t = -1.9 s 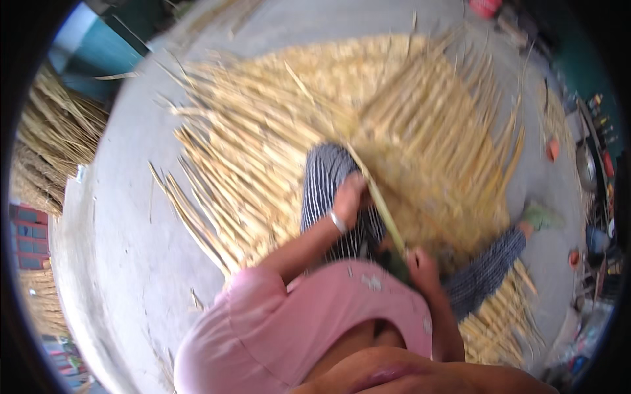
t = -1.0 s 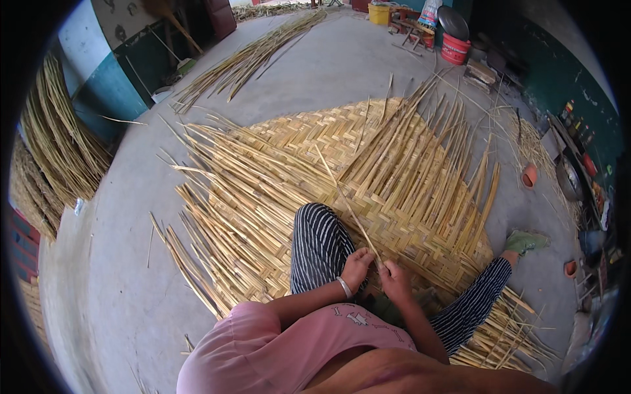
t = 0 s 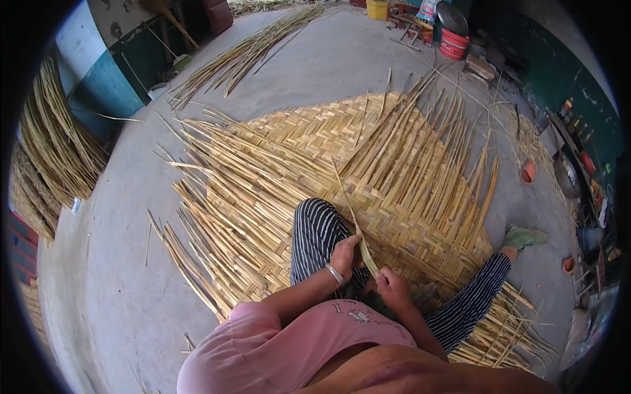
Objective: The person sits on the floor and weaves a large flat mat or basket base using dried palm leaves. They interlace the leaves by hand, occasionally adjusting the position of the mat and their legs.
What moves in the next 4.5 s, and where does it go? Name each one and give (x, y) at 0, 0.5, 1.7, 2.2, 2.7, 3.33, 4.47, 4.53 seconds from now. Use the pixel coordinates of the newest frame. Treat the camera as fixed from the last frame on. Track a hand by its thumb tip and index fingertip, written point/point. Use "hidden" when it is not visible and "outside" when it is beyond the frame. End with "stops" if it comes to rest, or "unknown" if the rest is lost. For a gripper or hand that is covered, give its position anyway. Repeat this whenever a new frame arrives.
long dried palm leaf strip: (358, 230) (359, 233) (356, 238) (357, 240) (368, 232) (370, 241) (364, 246) (364, 247)
left hand: (358, 235)/(366, 243) (361, 236)/(365, 247) (358, 242)/(362, 248) (355, 239)/(361, 246) (372, 242)/(374, 244) (373, 253)/(376, 255) (370, 256)/(372, 258) (369, 256)/(372, 258)
right hand: (376, 274)/(380, 278) (380, 276)/(382, 279) (375, 271)/(379, 274) (375, 275)/(379, 277) (378, 267)/(386, 260) (380, 259)/(383, 255) (378, 270)/(382, 270) (378, 271)/(382, 270)

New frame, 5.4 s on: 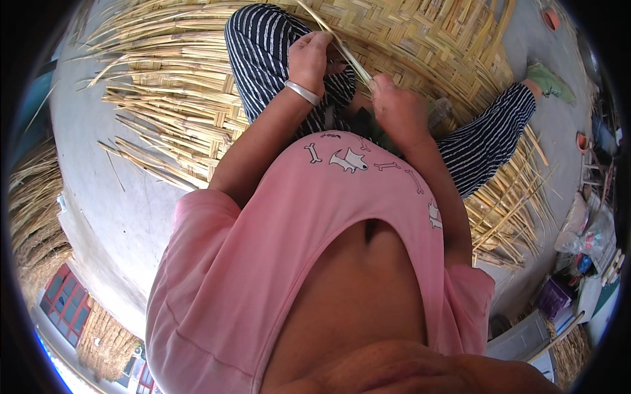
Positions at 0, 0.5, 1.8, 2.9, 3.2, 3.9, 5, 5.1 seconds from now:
long dried palm leaf strip: (343, 49) (362, 49) (365, 76) (342, 56) (352, 63) (357, 70) stops
left hand: (324, 34)/(335, 37) (294, 3)/(306, 6) (363, 67)/(360, 63) (282, 1)/(285, 7) (304, 3)/(324, 10) (354, 54)/(355, 50) (354, 63)/(352, 62) (354, 63)/(356, 63)
right hand: (372, 90)/(379, 90) (388, 94)/(391, 96) (371, 78)/(373, 84) (373, 88)/(377, 94) (372, 82)/(373, 91) (364, 86)/(372, 90) (356, 92)/(365, 94) (357, 90)/(364, 92)

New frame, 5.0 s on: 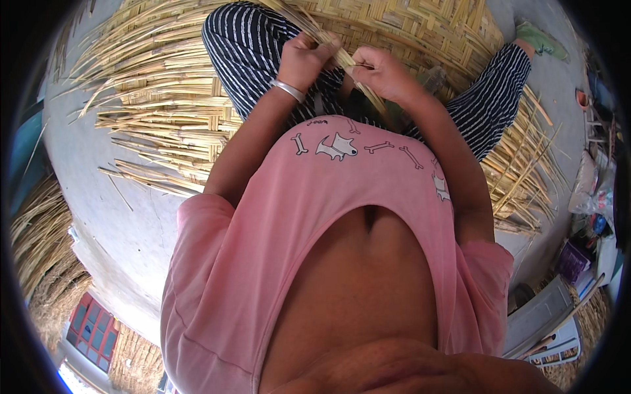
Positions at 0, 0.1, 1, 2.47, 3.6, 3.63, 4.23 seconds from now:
long dried palm leaf strip: (341, 56) (340, 53) (308, 22) (281, 19) (342, 23) (344, 22) (376, 34)
left hand: (339, 43)/(337, 42) (339, 43)/(342, 43) (353, 54)/(354, 57) (336, 43)/(338, 44) (312, 11)/(314, 11) (313, 10)/(316, 10) (348, 51)/(349, 55)
right hand: (346, 72)/(356, 73) (346, 69)/(355, 71) (361, 74)/(365, 77) (375, 93)/(382, 96) (349, 53)/(355, 38) (341, 57)/(346, 47) (381, 30)/(370, 30)

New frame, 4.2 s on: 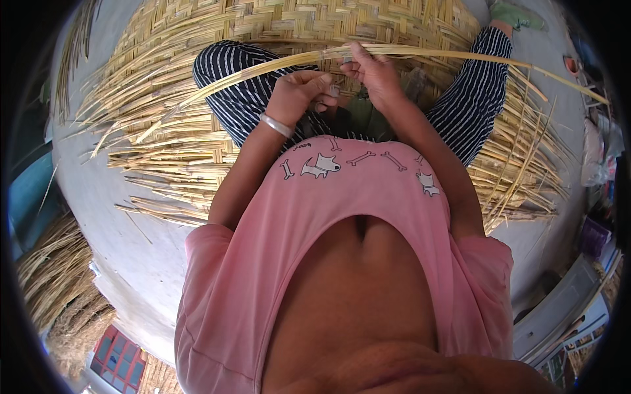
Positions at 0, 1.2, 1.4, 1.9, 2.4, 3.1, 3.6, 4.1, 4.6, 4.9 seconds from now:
long dried palm leaf strip: (350, 50) (363, 55) (368, 54) (364, 62) (367, 62) (358, 51) (350, 55) (354, 55) (363, 50) (371, 45)
left hand: (325, 73)/(328, 76) (323, 86)/(317, 91) (337, 77)/(335, 78) (335, 83)/(334, 85) (335, 94)/(331, 103) (286, 89)/(286, 98) (273, 91)/(272, 101) (261, 100)/(261, 110) (277, 91)/(270, 112) (348, 42)/(362, 77)
right hand: (353, 46)/(345, 46) (380, 41)/(371, 41) (367, 47)/(357, 46) (380, 45)/(376, 46) (378, 44)/(375, 44) (393, 30)/(393, 30) (391, 32)/(389, 35) (402, 32)/(401, 33) (410, 29)/(403, 26) (384, 38)/(373, 31)

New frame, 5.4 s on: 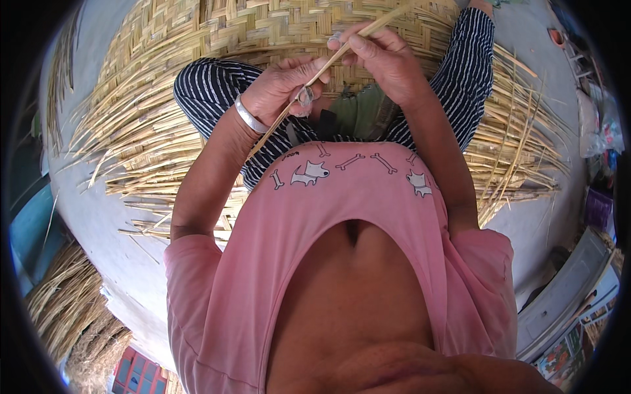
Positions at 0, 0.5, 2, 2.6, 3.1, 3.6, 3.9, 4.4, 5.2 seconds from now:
long dried palm leaf strip: (345, 47) (337, 47) (323, 75) (328, 67) (323, 73) (244, 20) (67, 96) (186, 63) (180, 101)
left hand: (318, 57)/(328, 76) (325, 62)/(314, 63) (296, 100)/(291, 107) (308, 81)/(320, 98) (311, 90)/(314, 99) (208, 25)/(207, 26) outside (192, 5)/(190, 8) (187, 0)/(191, 3)
right hand: (356, 40)/(339, 33) (338, 47)/(325, 48) (443, 25)/(434, 20) (321, 74)/(317, 75) (337, 51)/(333, 56) (320, 9)/(304, 15) outside outside/(282, 7) outside

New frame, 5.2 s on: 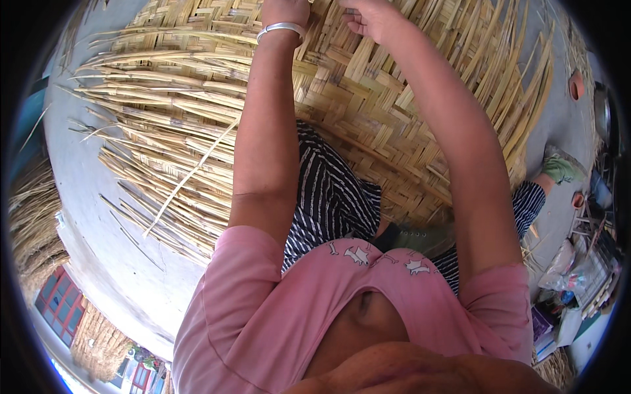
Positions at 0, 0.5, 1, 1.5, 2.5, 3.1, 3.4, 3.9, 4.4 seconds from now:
long dried palm leaf strip: (231, 128) (235, 122) (234, 125) (305, 58) (312, 51) (307, 48) (309, 35) (331, 7) (367, 27)
left hand: outside/(303, 0) outside outside (330, 5)/(329, 10) outside outside (353, 3)/(362, 2) (329, 8)/(326, 7) (318, 14)/(312, 12)
right hand: (342, 4)/(342, 3) (334, 4)/(335, 1) outside outside (433, 8)/(413, 6) outside outside outside (439, 51)/(435, 50)

